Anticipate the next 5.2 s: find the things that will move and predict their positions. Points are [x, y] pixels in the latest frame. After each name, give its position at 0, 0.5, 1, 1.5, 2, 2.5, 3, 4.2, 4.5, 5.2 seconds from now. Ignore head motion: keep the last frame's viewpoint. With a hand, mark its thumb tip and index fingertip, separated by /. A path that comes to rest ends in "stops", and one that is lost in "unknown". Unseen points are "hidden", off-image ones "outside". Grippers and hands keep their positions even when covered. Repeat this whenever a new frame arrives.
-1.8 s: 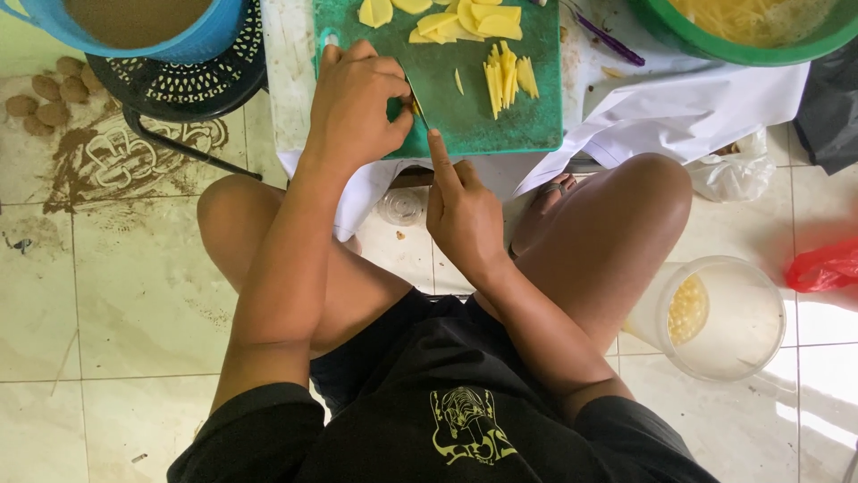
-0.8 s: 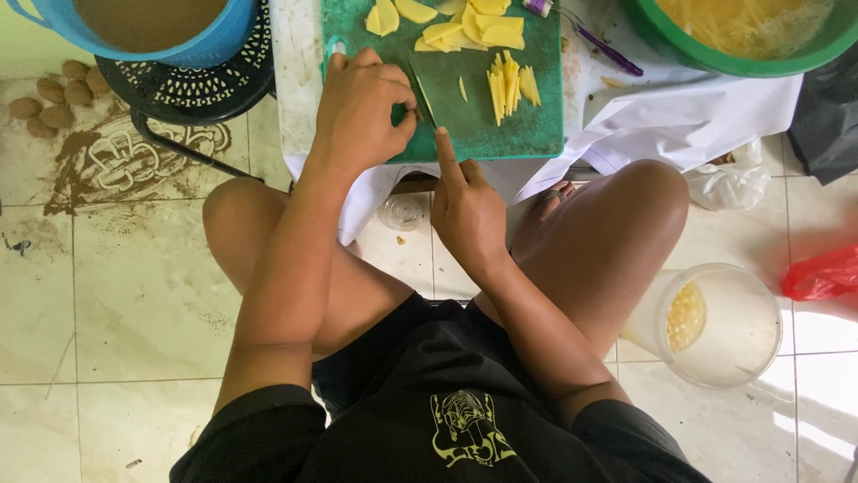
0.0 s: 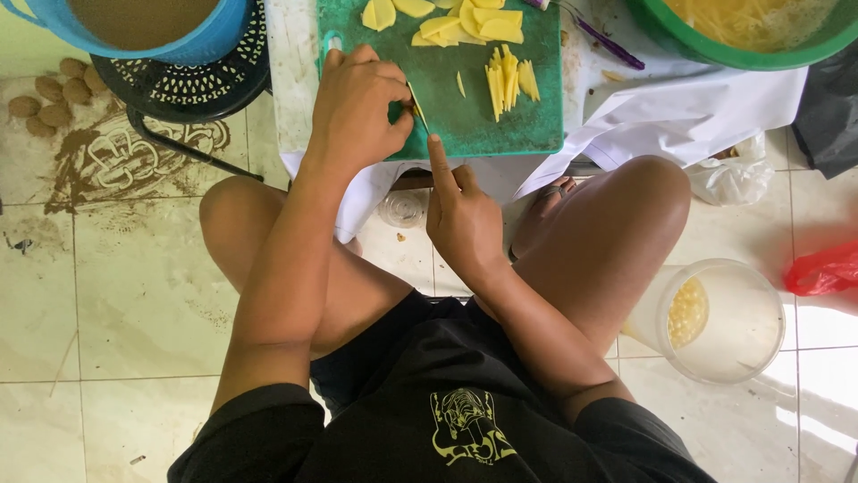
black-handled knife: [429, 131] [423, 116] [431, 124] [423, 122] [436, 118] [426, 125] [438, 113] [432, 114] [426, 120] [418, 119]
left hand: [405, 106]/[406, 102] [402, 106]/[403, 103] [402, 107]/[401, 104] [402, 106]/[402, 102] [401, 106]/[402, 106] [403, 105]/[398, 104] [402, 104]/[400, 108] [400, 107]/[396, 109] [390, 103]/[389, 103] [390, 104]/[391, 99]
right hand: [442, 191]/[436, 138] [436, 172]/[431, 121] [444, 179]/[439, 130] [435, 177]/[430, 128] [448, 174]/[442, 125] [440, 179]/[432, 131] [451, 165]/[448, 119] [443, 166]/[439, 120] [442, 175]/[436, 125] [434, 174]/[427, 124]

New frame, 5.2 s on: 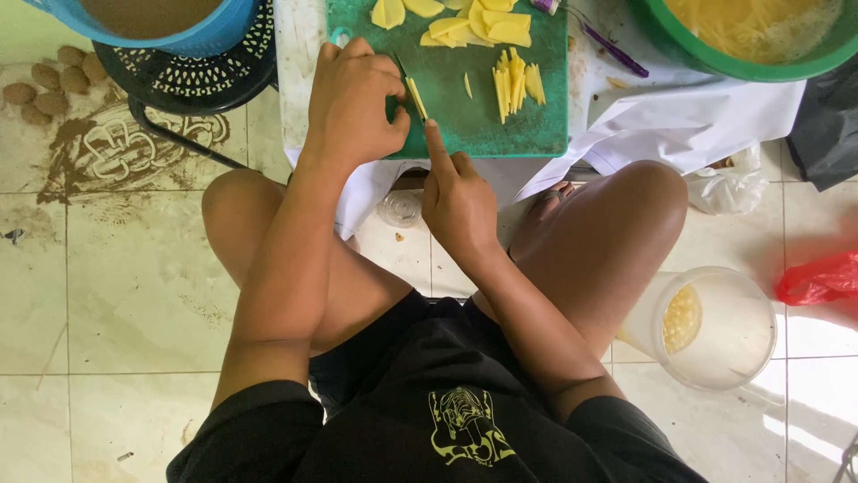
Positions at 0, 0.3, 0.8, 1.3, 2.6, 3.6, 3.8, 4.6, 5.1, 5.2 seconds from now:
black-handled knife: [425, 119] [426, 120] [426, 129] [499, 116] [503, 124] [459, 140] [505, 128] [528, 114] [469, 134] [458, 135]
wedge-shaped potato slice: [413, 97] [418, 98] [419, 108] [483, 99] hidden hidden hidden hidden hidden hidden
flat yellow potato slice: [446, 27] [446, 27] [446, 27] [446, 27] [446, 27] [446, 27] [446, 27] [456, 37] [401, 53] [403, 75]
left hand: [397, 105]/[398, 100] [401, 109]/[404, 100] [370, 80]/[383, 83] [441, 116]/[457, 98] [482, 127]/[504, 90] [388, 55]/[389, 29] [399, 63]/[401, 39] [440, 45]/[453, 32] [402, 60]/[415, 35] [404, 80]/[420, 60]
right hand: [439, 174]/[434, 125] [443, 174]/[437, 124] [449, 178]/[438, 134] [511, 159]/[502, 125] [513, 172]/[498, 139] [478, 187]/[483, 150] [516, 169]/[524, 132] [534, 159]/[546, 124] [481, 176]/[488, 139] [472, 179]/[478, 141]

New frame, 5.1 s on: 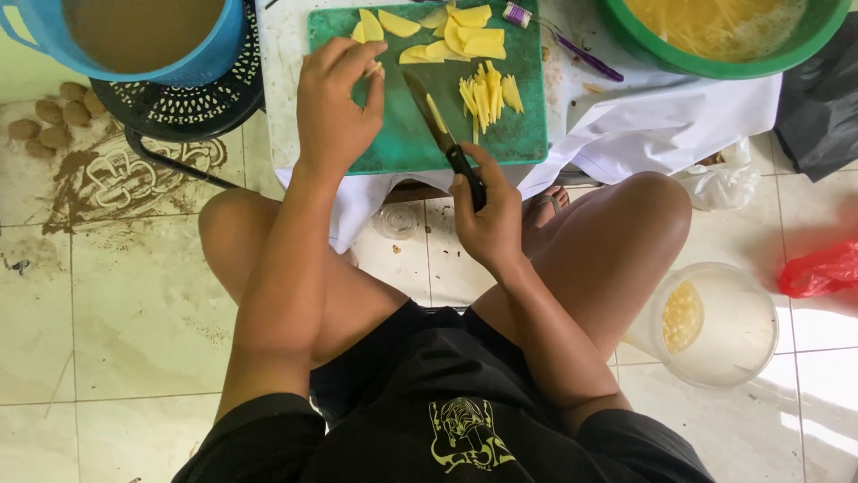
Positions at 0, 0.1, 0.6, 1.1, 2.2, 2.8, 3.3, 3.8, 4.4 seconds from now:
black-handled knife: [446, 142] [436, 144] [430, 144] [483, 120] [509, 117] [424, 149] [412, 149] stops
flat yellow potato slice: [374, 68] [378, 89] [395, 116] [385, 110] hidden [391, 117] [391, 124] stops
left hand: [376, 75]/[386, 50] [379, 93]/[393, 74] [390, 124]/[394, 125] [469, 138]/[472, 93] [442, 77]/[444, 62] [379, 132]/[384, 129] stops
right hand: [461, 183]/[466, 146] [453, 185]/[456, 149] [451, 183]/[448, 146] [488, 173]/[489, 130] [503, 165]/[514, 120] [441, 186]/[438, 149] [430, 196]/[421, 156] stops

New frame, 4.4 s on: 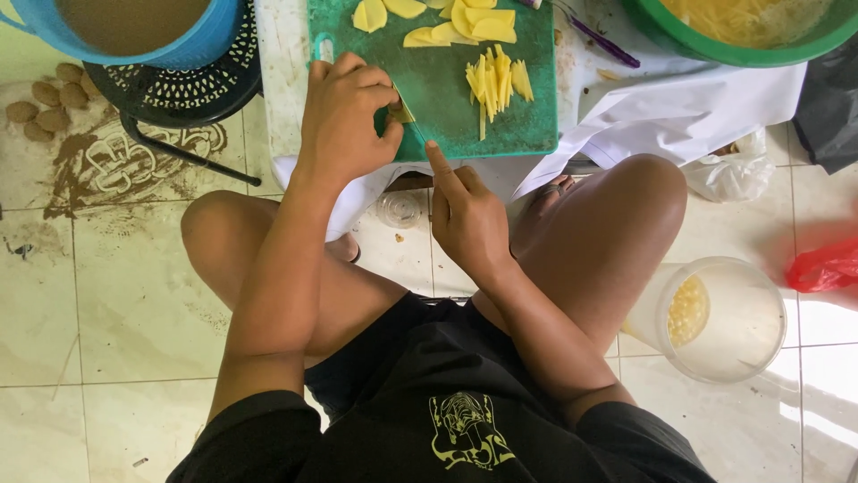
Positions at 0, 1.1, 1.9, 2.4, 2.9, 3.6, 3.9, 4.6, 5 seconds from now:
black-handled knife: [422, 137] [421, 135] [436, 127] [420, 133] [415, 125] [421, 132] [419, 136] [431, 121] [416, 136]
right hand: [441, 185]/[431, 145] [441, 182]/[431, 141] [453, 175]/[446, 133] [438, 184]/[427, 143] [431, 173]/[425, 131] [440, 182]/[430, 139] [436, 185]/[426, 142] [445, 168]/[440, 127] [433, 183]/[424, 143]

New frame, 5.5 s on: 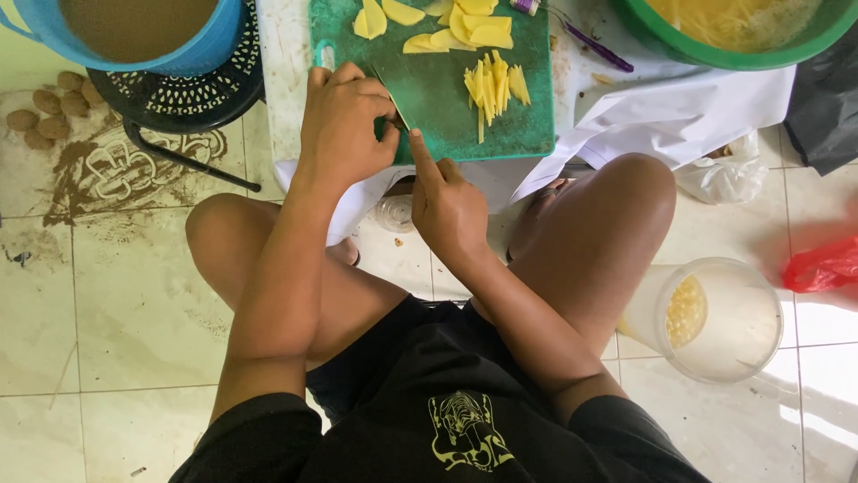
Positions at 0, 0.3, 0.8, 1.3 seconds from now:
black-handled knife: [408, 129] [430, 124] [412, 139] [426, 122]
right hand: [425, 175]/[417, 134] [444, 173]/[438, 130] [426, 189]/[420, 144] [438, 169]/[436, 128]

